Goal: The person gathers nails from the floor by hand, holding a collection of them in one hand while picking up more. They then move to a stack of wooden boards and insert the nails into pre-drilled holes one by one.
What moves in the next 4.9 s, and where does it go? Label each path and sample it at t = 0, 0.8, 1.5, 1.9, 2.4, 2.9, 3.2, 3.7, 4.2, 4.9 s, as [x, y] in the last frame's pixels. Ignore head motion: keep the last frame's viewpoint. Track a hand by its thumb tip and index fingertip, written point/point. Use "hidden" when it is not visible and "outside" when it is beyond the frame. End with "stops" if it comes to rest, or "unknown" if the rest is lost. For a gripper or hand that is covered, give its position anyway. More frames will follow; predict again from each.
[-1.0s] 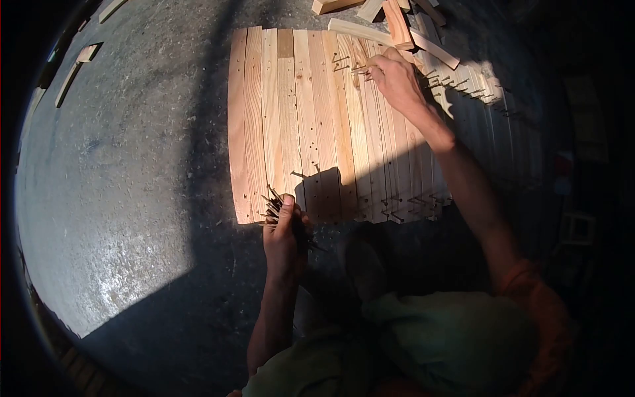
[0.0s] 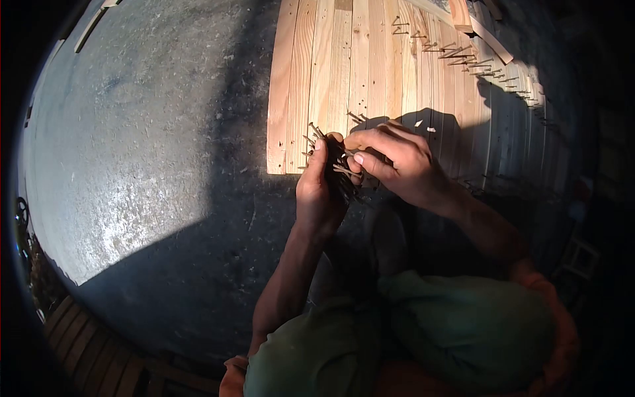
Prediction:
bunch of nails: [333, 159] [291, 164] [350, 154] [367, 158] [328, 151] [329, 152] [334, 156] [321, 164] [337, 164] [287, 199]
steel nail: [349, 153] [362, 187] [386, 161] [401, 141] [428, 33] [420, 34] [422, 33] [423, 35] [423, 35] hidden
left hand: [314, 142]/[343, 137] [255, 137]/[271, 137] [360, 150]/[368, 162] [385, 153]/[384, 163] [342, 140]/[348, 142] [342, 145]/[349, 145] [336, 153]/[345, 148] [329, 159]/[342, 162] [349, 157]/[360, 165] [298, 192]/[304, 187]
right hand: [362, 155]/[358, 142] [382, 192]/[383, 198] [391, 167]/[386, 175] [404, 143]/[401, 132] [434, 33]/[436, 28] [427, 31]/[431, 27] [429, 35]/[428, 35] [409, 65]/[417, 50] [368, 178]/[366, 168] [384, 173]/[388, 168]

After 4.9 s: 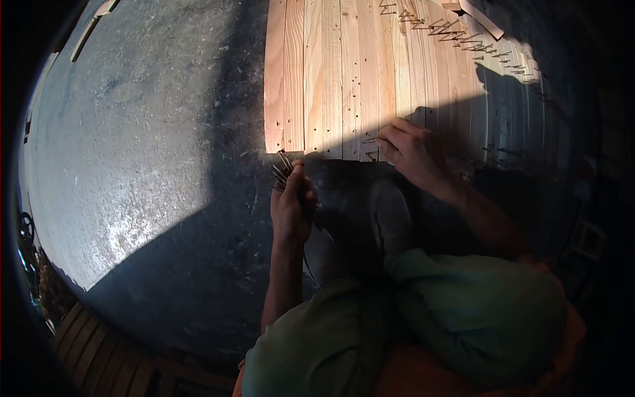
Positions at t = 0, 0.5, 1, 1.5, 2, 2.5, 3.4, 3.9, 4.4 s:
bunch of nails: [287, 176] [285, 183] [283, 181] [274, 189] [266, 185] [280, 169] [330, 187] [298, 183] [303, 185]
steel nail: [375, 138] [357, 132] stops
steel nail: hidden hidden hidden hidden hidden hidden [349, 176] [361, 157] [360, 152]
left hand: [297, 168]/[303, 163] [294, 177]/[300, 169] [293, 174]/[300, 166] [280, 184]/[289, 174] [273, 179]/[282, 170] [288, 164]/[300, 158] [341, 188]/[352, 187] [314, 179]/[316, 169] [316, 182]/[321, 171]
right hand: [381, 143]/[385, 139] [372, 135]/[378, 137] [364, 142]/[357, 106] [369, 134]/[367, 134] [365, 137]/[364, 136] [356, 139]/[352, 126] [353, 169]/[356, 163] [375, 154]/[378, 149] [370, 155]/[376, 150]

